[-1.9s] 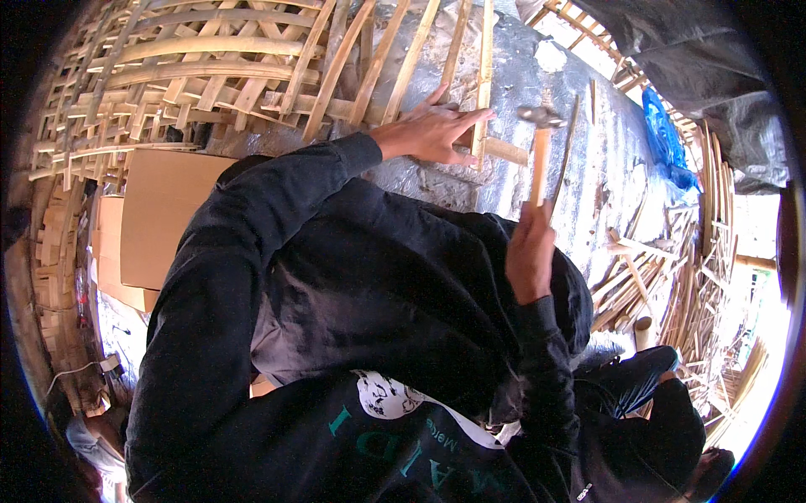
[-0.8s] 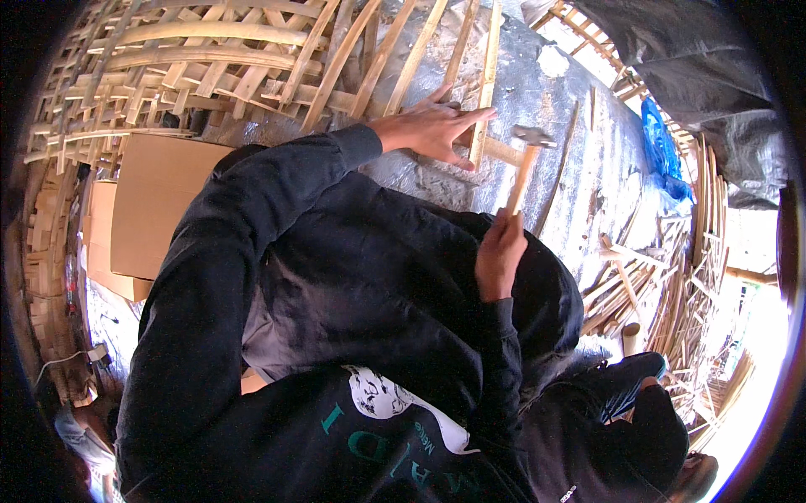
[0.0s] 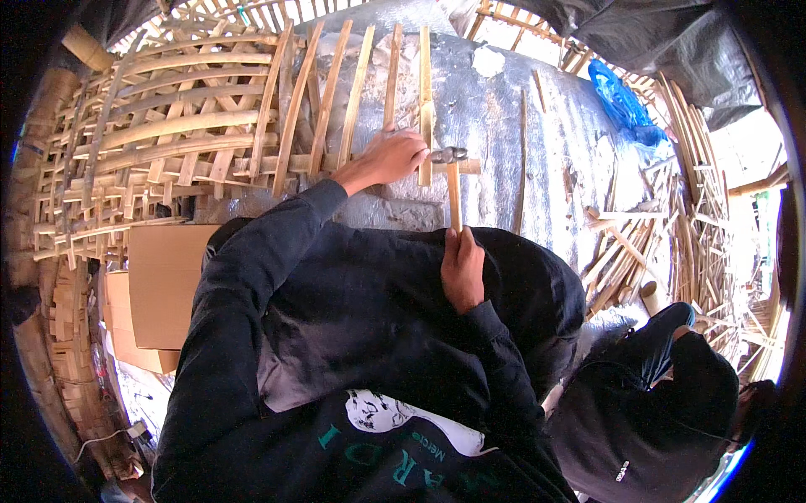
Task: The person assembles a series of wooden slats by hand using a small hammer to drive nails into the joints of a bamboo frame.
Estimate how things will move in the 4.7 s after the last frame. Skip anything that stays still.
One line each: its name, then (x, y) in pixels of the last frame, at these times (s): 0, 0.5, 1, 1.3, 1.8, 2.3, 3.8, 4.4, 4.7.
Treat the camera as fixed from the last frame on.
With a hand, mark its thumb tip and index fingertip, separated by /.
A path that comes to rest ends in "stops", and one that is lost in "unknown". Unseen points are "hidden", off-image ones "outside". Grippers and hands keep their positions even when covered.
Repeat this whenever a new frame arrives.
small hammer with wooden handle: (453, 194) (436, 201) (437, 200) (435, 200) (461, 184) (464, 183) (446, 181) (448, 188) (451, 185)
left hand: (424, 152)/(415, 156) (423, 151)/(415, 154) (417, 147)/(414, 146) (405, 133)/(396, 135) (396, 174)/(391, 170) (397, 165)/(397, 153) (401, 173)/(404, 157) (400, 176)/(399, 159) (399, 175)/(400, 171)
right hand: (451, 229)/(456, 245) (437, 240)/(445, 248) (437, 236)/(444, 243) (432, 237)/(440, 238) (455, 216)/(458, 232) (460, 213)/(461, 230) (449, 210)/(456, 216) (449, 219)/(459, 230) (452, 217)/(462, 227)

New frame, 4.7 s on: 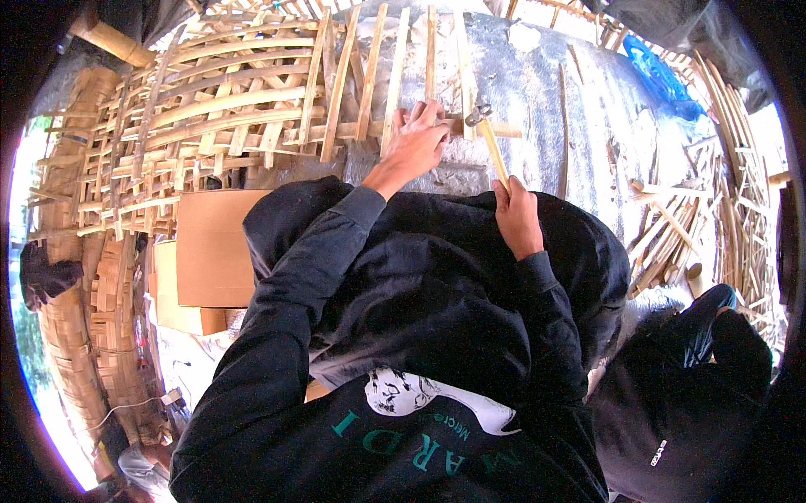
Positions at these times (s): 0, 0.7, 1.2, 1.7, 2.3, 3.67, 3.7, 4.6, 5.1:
small hammer with wooden handle: (494, 151) (493, 150) (485, 160) (478, 166) (478, 126) (478, 115) (479, 115) (485, 164) (480, 169)
left hand: (443, 144)/(443, 139) (445, 145)/(443, 141) (445, 148)/(445, 143) (442, 155)/(441, 153) (441, 156)/(440, 154) (428, 198)/(438, 167) (428, 199)/(438, 169) (440, 203)/(446, 166) (441, 203)/(447, 164)
right hand: (495, 182)/(507, 193) (495, 180)/(506, 194) (488, 191)/(499, 202) (484, 196)/(493, 202) (474, 159)/(487, 167) (460, 144)/(473, 146) (461, 144)/(473, 146) (488, 195)/(498, 206) (484, 198)/(495, 208)

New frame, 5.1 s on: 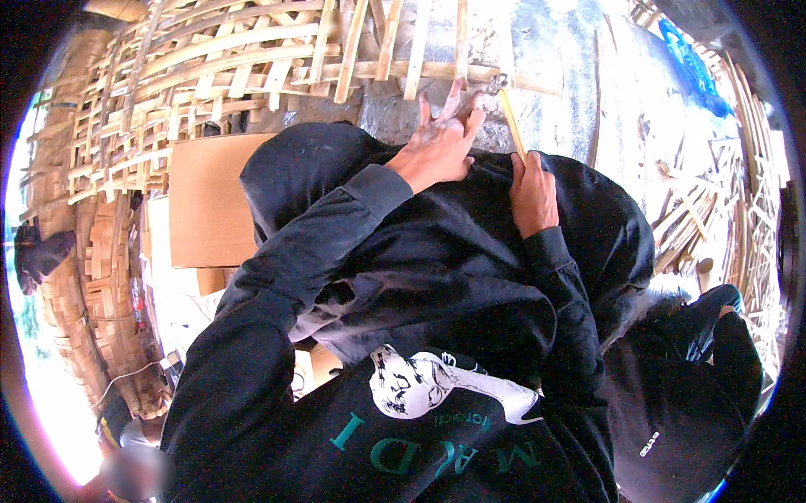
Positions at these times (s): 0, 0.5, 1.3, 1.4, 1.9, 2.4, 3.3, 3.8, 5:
left hand: (465, 155)/(476, 114) (469, 158)/(475, 112) (468, 159)/(472, 118) (465, 158)/(475, 114) (464, 159)/(473, 115) (476, 151)/(482, 91) (469, 153)/(476, 93) (469, 154)/(476, 94) (465, 156)/(474, 107)

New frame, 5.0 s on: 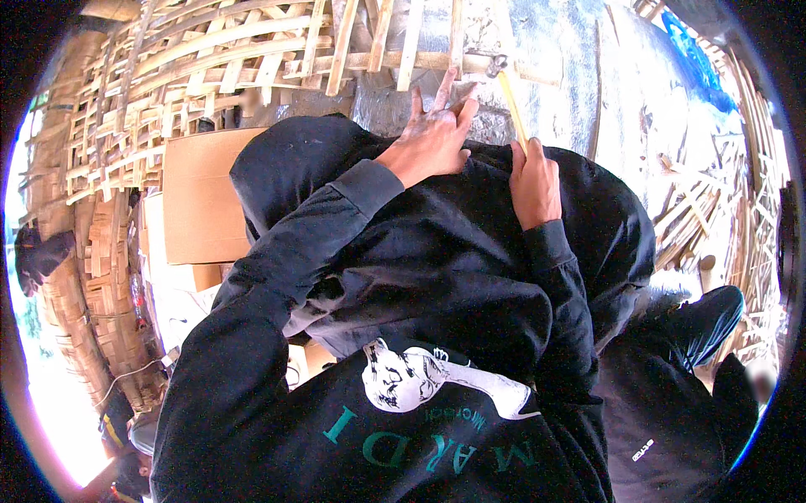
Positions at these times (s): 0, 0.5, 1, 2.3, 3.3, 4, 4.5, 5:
small hammer with wooden handle: (511, 106) (516, 108) (508, 114) (507, 118) (569, 103) (562, 100) (559, 100) (554, 100)
left hand: (460, 149)/(469, 99) (466, 149)/(475, 91) (468, 157)/(472, 108) (451, 133)/(440, 121) (473, 96)/(472, 85) (468, 103)/(469, 81) (469, 99)/(475, 79) (467, 97)/(475, 76)
right hand: (515, 142)/(523, 155) (516, 143)/(526, 156) (511, 145)/(521, 157) (514, 152)/(522, 167) (555, 130)/(557, 153) (550, 127)/(551, 149) (547, 126)/(548, 149) (543, 128)/(543, 148)

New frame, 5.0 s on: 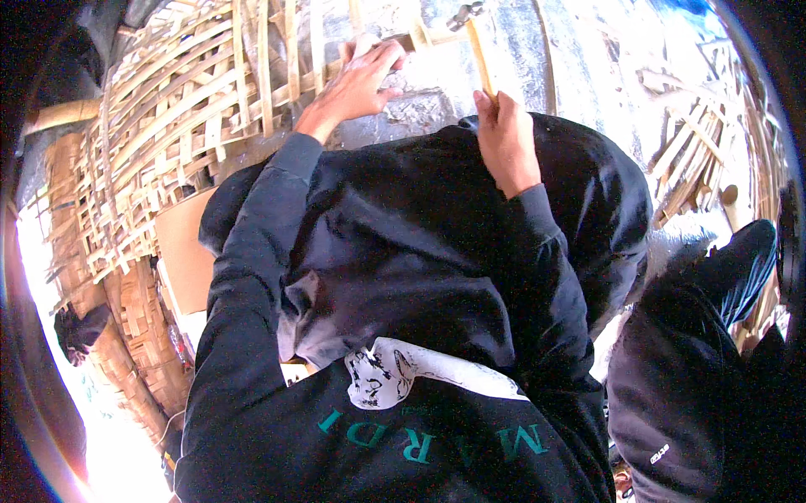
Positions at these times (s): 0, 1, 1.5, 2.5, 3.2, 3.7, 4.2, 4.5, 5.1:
small hammer with wooden handle: (480, 59) (478, 63) (471, 63) (457, 64) (465, 76) (441, 85) stops
left hand: (397, 89)/(396, 65) (417, 78)/(417, 67) (389, 71)/(388, 62) (379, 50)/(368, 45) (400, 65)/(382, 57) (394, 78)/(392, 71) (398, 95)/(396, 76) stops
right hand: (476, 94)/(488, 115) (476, 98)/(492, 119) (470, 95)/(482, 113) (460, 100)/(475, 119) (468, 112)/(482, 129) (450, 121)/(467, 131) stops

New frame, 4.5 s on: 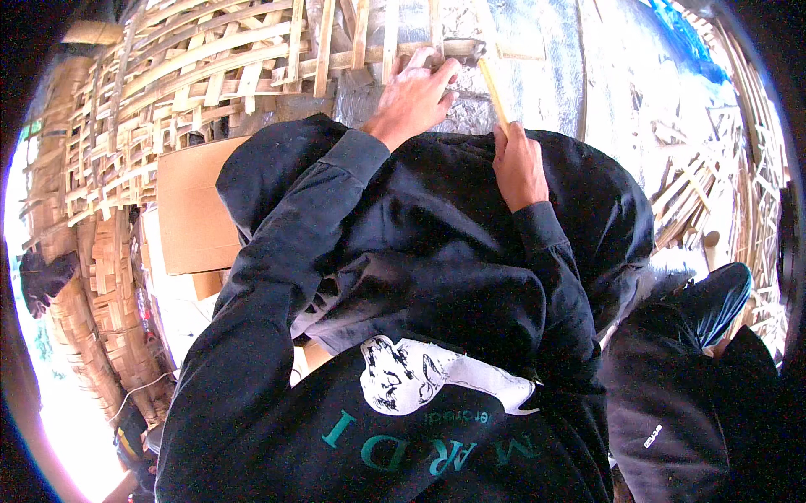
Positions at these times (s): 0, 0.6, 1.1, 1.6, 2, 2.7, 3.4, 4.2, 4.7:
small hammer with wooden handle: (494, 94) (490, 93) (492, 94) (489, 94) (503, 90) (499, 90) (526, 87) (528, 86) (506, 88)
left hand: (452, 94)/(452, 75) (455, 95)/(451, 72) (457, 97)/(450, 75) (442, 73)/(440, 34) (444, 90)/(441, 31) (432, 87)/(440, 32) (433, 79)/(458, 47) (428, 97)/(462, 69) (440, 87)/(449, 71)
right hand: (497, 128)/(507, 138) (492, 127)/(503, 136) (494, 128)/(504, 138) (490, 133)/(500, 142) (497, 127)/(507, 138) (497, 127)/(506, 136) (518, 122)/(526, 137) (520, 117)/(529, 139) (507, 121)/(514, 145)

